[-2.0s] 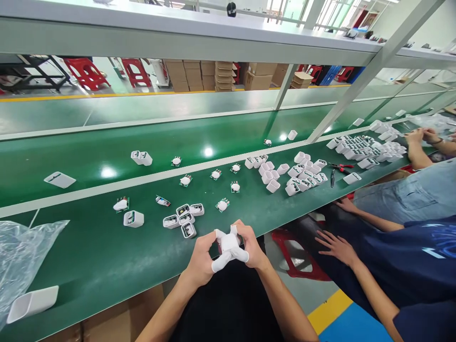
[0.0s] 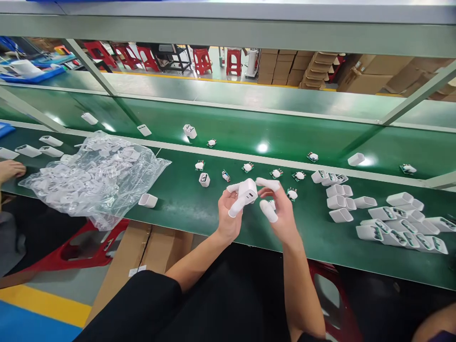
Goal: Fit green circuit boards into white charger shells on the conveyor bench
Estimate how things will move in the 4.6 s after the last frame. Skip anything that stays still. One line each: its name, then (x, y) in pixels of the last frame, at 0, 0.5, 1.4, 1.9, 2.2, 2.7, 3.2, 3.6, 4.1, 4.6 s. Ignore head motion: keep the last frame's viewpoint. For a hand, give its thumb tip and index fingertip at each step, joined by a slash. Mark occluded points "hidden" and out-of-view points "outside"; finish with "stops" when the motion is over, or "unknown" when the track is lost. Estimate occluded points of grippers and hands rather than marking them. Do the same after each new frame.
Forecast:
white charger shell: (247, 192) (241, 194) (217, 211) (200, 197) stops
white charger shell: (356, 160) (356, 160) (356, 160) (356, 160) (356, 160) (356, 160) (356, 160) (321, 149) (297, 135) (278, 125)
green circuit board: (212, 143) (212, 143) (212, 143) (212, 143) hidden hidden hidden (274, 180) (270, 176) hidden
green circuit board: (313, 157) (313, 157) (313, 157) (313, 157) (313, 157) (282, 124) (326, 131) (386, 103) hidden (272, 147)
left hand: (244, 198)/(242, 186) (239, 201)/(236, 192) (208, 205)/(211, 203) (185, 159)/(183, 156) unknown
right hand: (259, 200)/(257, 185) (244, 191)/(240, 188) (216, 218)/(215, 198) (265, 216)/(265, 210) (279, 232)/(281, 228) (278, 228)/(280, 228) (279, 228)/(280, 229) (290, 160)/(291, 156) (268, 148)/(272, 144) (290, 142)/(292, 133)

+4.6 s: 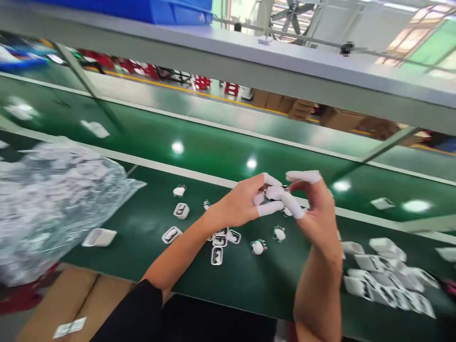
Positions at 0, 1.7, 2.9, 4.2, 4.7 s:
white charger shell: (275, 193) (254, 198) (284, 199) (326, 210) (283, 174)
green circuit board: (264, 193) (272, 210) hidden hidden hidden
left hand: (286, 205)/(279, 192) (236, 248)/(271, 182) (270, 196)/(284, 186) (289, 204)/(280, 194) (210, 154)/(226, 157)
right hand: (284, 192)/(287, 180) (258, 220)/(282, 199) (266, 210)/(280, 182) (301, 184)/(281, 191) (274, 166)/(279, 165)

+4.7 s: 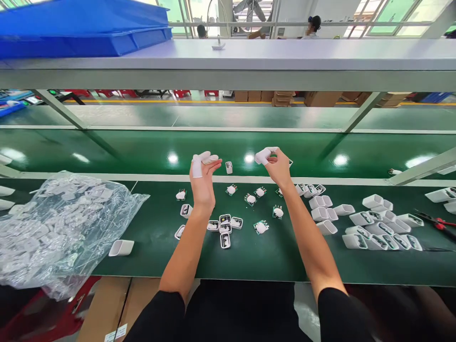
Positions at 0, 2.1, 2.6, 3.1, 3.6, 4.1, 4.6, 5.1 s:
white charger shell: (261, 157) (238, 177) stops
white charger shell: hidden hidden hidden (350, 251) (236, 278) (243, 268) (245, 278) (243, 279)
green circuit board: (279, 192) (289, 202) (296, 199) (303, 203) (301, 224) (268, 269) (252, 279) (249, 281)
right hand: (257, 153)/(263, 152) (277, 196)/(283, 190) (279, 194)/(281, 187) (279, 195)/(282, 187) (278, 214)/(283, 203) (271, 277)/(283, 258) (254, 307)/(266, 274) (251, 307)/(261, 277)

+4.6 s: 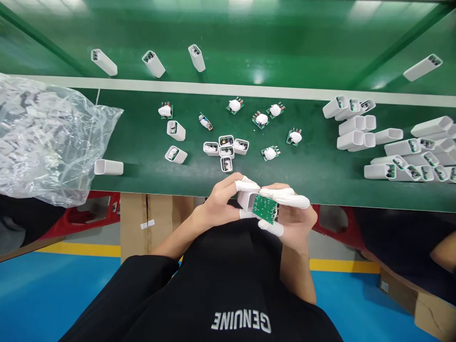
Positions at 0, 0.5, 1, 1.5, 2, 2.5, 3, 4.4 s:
white charger shell: (247, 200) (245, 201) (247, 203) (248, 201) (248, 194) (263, 195) (266, 189) (276, 184)
green circuit board: (265, 208) (260, 210) (260, 210) (259, 205) (251, 193) hidden hidden hidden
left hand: (263, 218)/(263, 189) (262, 214)/(260, 190) (263, 219)/(262, 192) (265, 217)/(263, 191) (262, 214)/(257, 177) (264, 218)/(261, 191) (269, 199)/(249, 192) (274, 199)/(261, 181)
right hand: (256, 225)/(278, 200) (253, 224)/(270, 202) (253, 222)/(269, 203) (253, 214)/(265, 197) (246, 219)/(262, 188) (264, 212)/(264, 186) (271, 187)/(260, 185) (273, 182)/(265, 179)

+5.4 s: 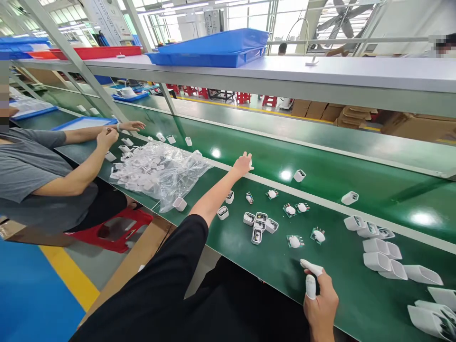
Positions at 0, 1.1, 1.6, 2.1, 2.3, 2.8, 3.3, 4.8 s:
white charger shell: (250, 166) (228, 158) stops
white charger shell: (377, 261) (377, 261) (382, 252) (285, 267) (278, 265) (278, 268) (279, 262) (281, 268)
green circuit board: (318, 236) (318, 236) (319, 235) (320, 234) (322, 236) (343, 255) (303, 268) (296, 281)
left hand: (258, 162)/(254, 158) (357, 229)/(367, 221) (380, 257)/(382, 257) (285, 281)/(288, 257) (278, 278)/(282, 260) (279, 282)/(284, 261) (277, 277)/(283, 254) (281, 288)/(289, 254)
right hand: (308, 275)/(302, 264) (308, 264)/(304, 259) (317, 263)/(310, 260) (310, 228)/(324, 227) (314, 229)/(331, 231) (356, 247)/(339, 248) (307, 282)/(312, 263) (294, 304)/(303, 270)

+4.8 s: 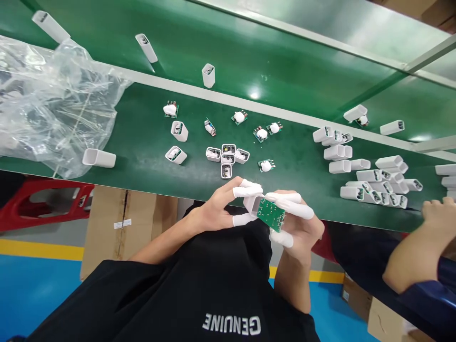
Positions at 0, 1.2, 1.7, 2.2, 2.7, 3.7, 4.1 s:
white charger shell: (253, 203) (252, 203) (252, 198) (254, 209) (253, 194) (269, 178) (267, 171)
green circuit board: (271, 215) (260, 208) (258, 194) hidden hidden hidden hidden
left hand: (254, 218)/(262, 190) (255, 216)/(264, 190) (255, 212)/(261, 184) (243, 218)/(245, 187) (259, 216)/(251, 181) (288, 197)/(265, 178) (286, 185)/(271, 170)
right hand: (268, 236)/(279, 204) (254, 217)/(264, 194) (249, 212)/(262, 188) (260, 235)/(273, 202) (280, 235)/(277, 197) (296, 181)/(284, 178) (290, 163)/(274, 172)

